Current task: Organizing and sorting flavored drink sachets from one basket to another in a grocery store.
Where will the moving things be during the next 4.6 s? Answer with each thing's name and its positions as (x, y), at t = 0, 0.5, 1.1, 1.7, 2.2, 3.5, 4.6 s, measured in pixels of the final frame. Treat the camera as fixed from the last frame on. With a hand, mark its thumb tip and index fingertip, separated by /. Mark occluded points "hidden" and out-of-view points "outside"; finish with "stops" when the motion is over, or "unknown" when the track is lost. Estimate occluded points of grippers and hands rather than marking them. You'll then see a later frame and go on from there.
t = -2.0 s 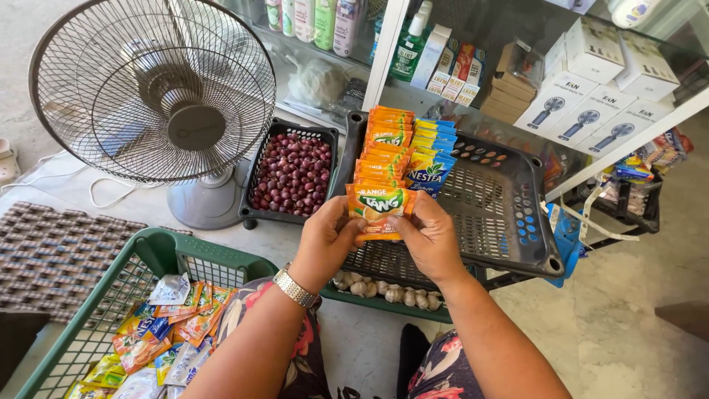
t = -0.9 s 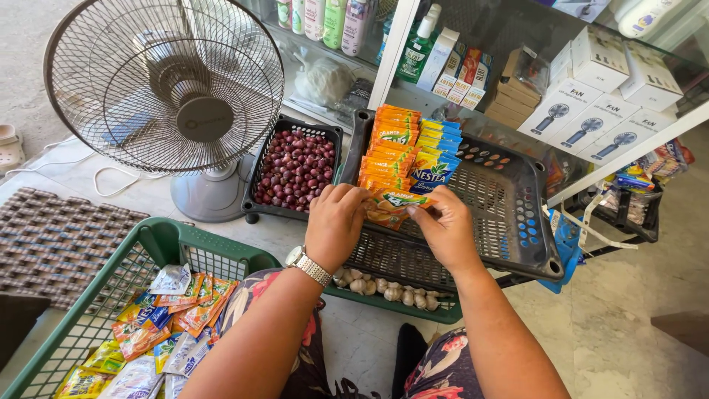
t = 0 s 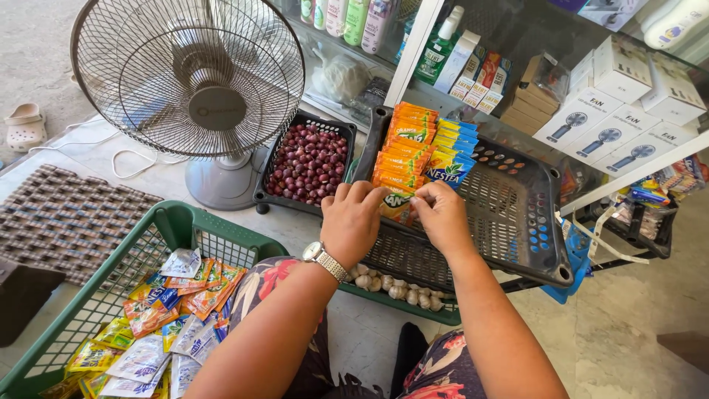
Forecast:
orange Tang sachet: hidden hidden hidden hidden hidden (460, 185) (436, 221)
left hand: (376, 211)/(385, 191) (370, 208)/(379, 192) (166, 284)/(168, 276) (200, 286)/(204, 275) (195, 275)/(196, 272) (449, 210)/(445, 203) (416, 214)/(408, 210)
right hand: (412, 199)/(415, 202) (415, 207)/(423, 191) (445, 196)/(461, 174) (481, 204)/(481, 199) (470, 211)/(477, 206) (471, 221)/(481, 190) (454, 215)/(454, 216)

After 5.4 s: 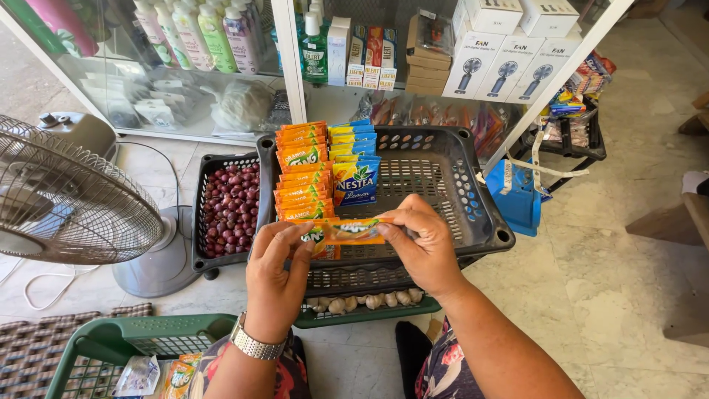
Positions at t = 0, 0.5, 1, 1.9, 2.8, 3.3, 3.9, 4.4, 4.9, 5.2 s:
orange Tang sachet: (349, 232) (319, 239) (323, 240) (316, 241) (310, 236) (319, 235) (312, 245) stops
orange Tang sachet: hidden hidden hidden hidden hidden hidden hidden (168, 369) (235, 307) (296, 301)
left hand: (307, 245)/(309, 225) (286, 242)/(289, 233) (289, 252)/(287, 235) (288, 247)/(284, 241) (149, 388)/(150, 380) (186, 396)/(179, 382) (195, 393)/(196, 378) (158, 393)/(151, 385) (239, 362)/(228, 358) (271, 338)/(271, 330)
right hand: (380, 228)/(378, 222) (343, 243)/(342, 240) (339, 244)/(337, 237) (313, 254)/(309, 228) (304, 253)/(303, 235) (306, 233)/(309, 222) (314, 248)/(313, 223) (268, 328)/(264, 315) (237, 335)/(234, 303) (306, 308)/(291, 298)

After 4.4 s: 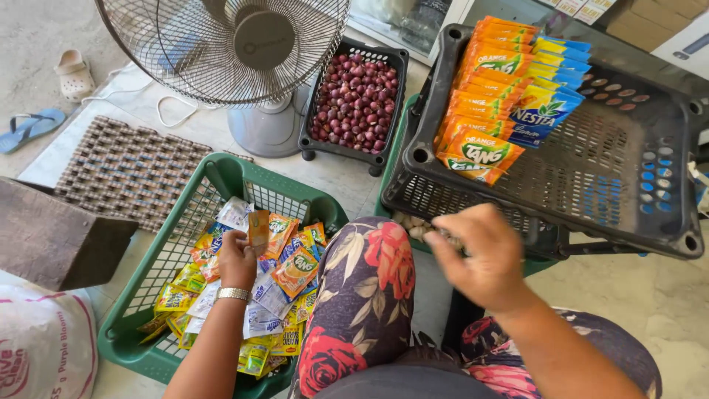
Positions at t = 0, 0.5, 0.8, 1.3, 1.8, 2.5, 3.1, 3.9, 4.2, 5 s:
orange Tang sachet: (258, 228) (405, 199) (466, 217) (460, 220) (508, 151) (503, 149) (495, 156) (493, 165) (482, 161) (496, 165)
left hand: (246, 245)/(243, 236) (394, 255)/(398, 249) (443, 247)/(458, 239) (435, 224)/(445, 217) (484, 142)/(496, 134) (471, 152)/(481, 147) (484, 157)/(485, 150) (484, 154)/(485, 152) (471, 150)/(472, 141) (477, 157)/(480, 122)
right hand: (430, 234)/(439, 221) (406, 229)/(397, 196) (469, 231)/(456, 214) (501, 237)/(501, 229) (545, 160)/(551, 150) (533, 167)/(542, 149) (518, 166)/(522, 158) (510, 175)/(519, 163) (498, 167)/(505, 147) (531, 170)/(548, 139)

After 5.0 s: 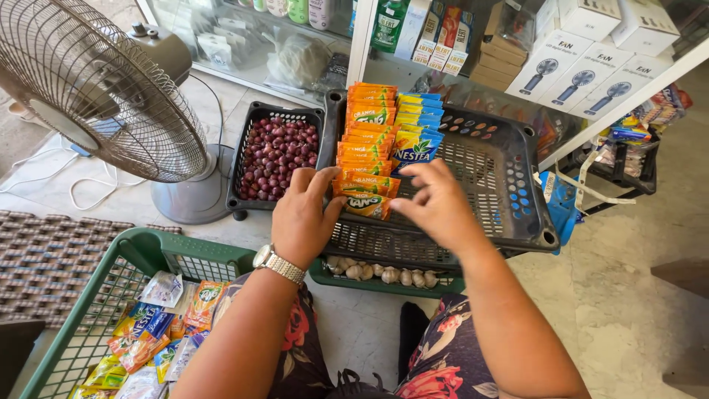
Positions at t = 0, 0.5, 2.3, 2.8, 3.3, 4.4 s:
orange Tang sachet: (363, 203) (373, 189) stops
blue and yellow Nestea sachet: hidden hidden (201, 328) (196, 330) (343, 195) (426, 165)
left hand: (342, 199)/(336, 170) (317, 184)/(312, 171) (217, 348)/(221, 322) (182, 327)/(183, 307) (320, 201)/(317, 182) (413, 162)/(412, 154)
right hand: (393, 203)/(400, 176) (557, 183)/(578, 169) (506, 195)/(503, 197) (459, 194)/(461, 195) (345, 267)/(363, 213) (452, 165)/(453, 159)

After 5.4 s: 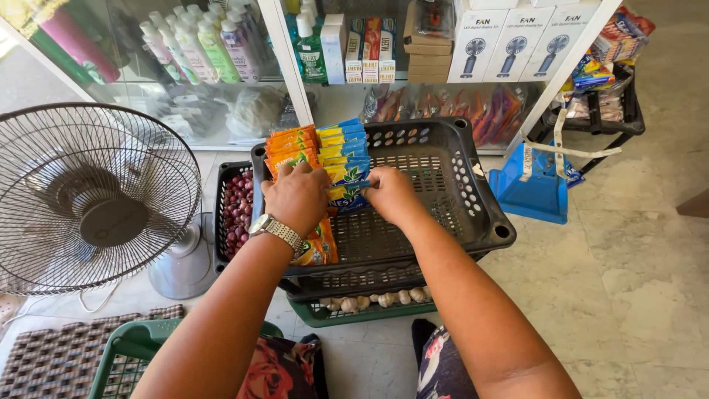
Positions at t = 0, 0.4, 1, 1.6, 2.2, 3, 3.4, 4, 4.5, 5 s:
blue and yellow Nestea sachet: (348, 197) (349, 193) (347, 187) (357, 181) stops
blue and yellow Nestea sachet: hidden hidden hidden hidden hidden outside (181, 370) (175, 360) (178, 356) (167, 355)
left hand: (325, 189)/(323, 186) (322, 185)/(323, 181) (279, 197)/(279, 190) outside/(183, 391) outside outside outside/(170, 388) outside outside outside
right hand: (364, 193)/(372, 190) (363, 187)/(367, 178) (364, 180)/(373, 165) (356, 189)/(357, 186) (150, 383)/(149, 382) outside/(164, 377) (181, 370)/(179, 366) (182, 354)/(179, 346) (179, 348)/(176, 348) (180, 358)/(167, 341)

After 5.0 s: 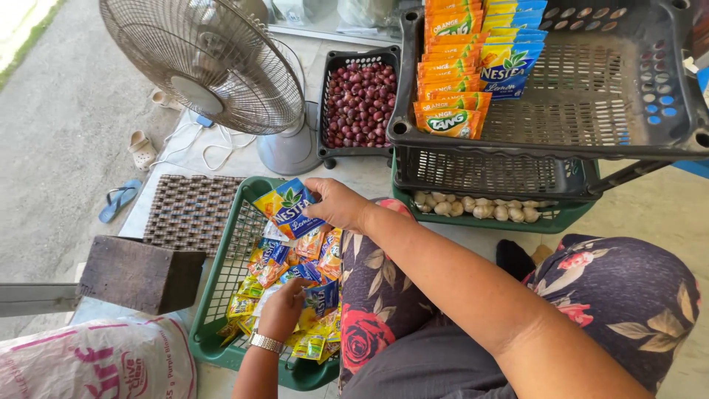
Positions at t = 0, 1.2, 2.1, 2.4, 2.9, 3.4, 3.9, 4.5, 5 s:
orange Tang sachet: (449, 122) (449, 122) (449, 122) (449, 122) (449, 122) (449, 122) (449, 122) (453, 113) (474, 113)
blue and yellow Nestea sachet: (290, 208) (296, 234) (537, 56) (534, 63) (512, 64) (508, 64) (518, 52) (520, 62) (520, 62)
blue and yellow Nestea sachet: (318, 297) (288, 220) (544, 47) (542, 55) (521, 53) (514, 51) hidden hidden hidden
left hand: (304, 298)/(310, 286) (272, 219)/(273, 219) (488, 64)/(495, 58) (514, 51)/(516, 49) (501, 55)/(495, 54) (491, 41)/(491, 38) (463, 31)/(468, 21) (326, 202)/(326, 199) (323, 266)/(322, 262)
right hand: (302, 212)/(289, 197) (297, 227)/(296, 220) (572, 53)/(582, 43) (564, 65)/(571, 61) (531, 67)/(540, 67) (530, 51)/(540, 52) (544, 46)/(562, 37) (474, 107)/(482, 99) (511, 113)/(525, 80)

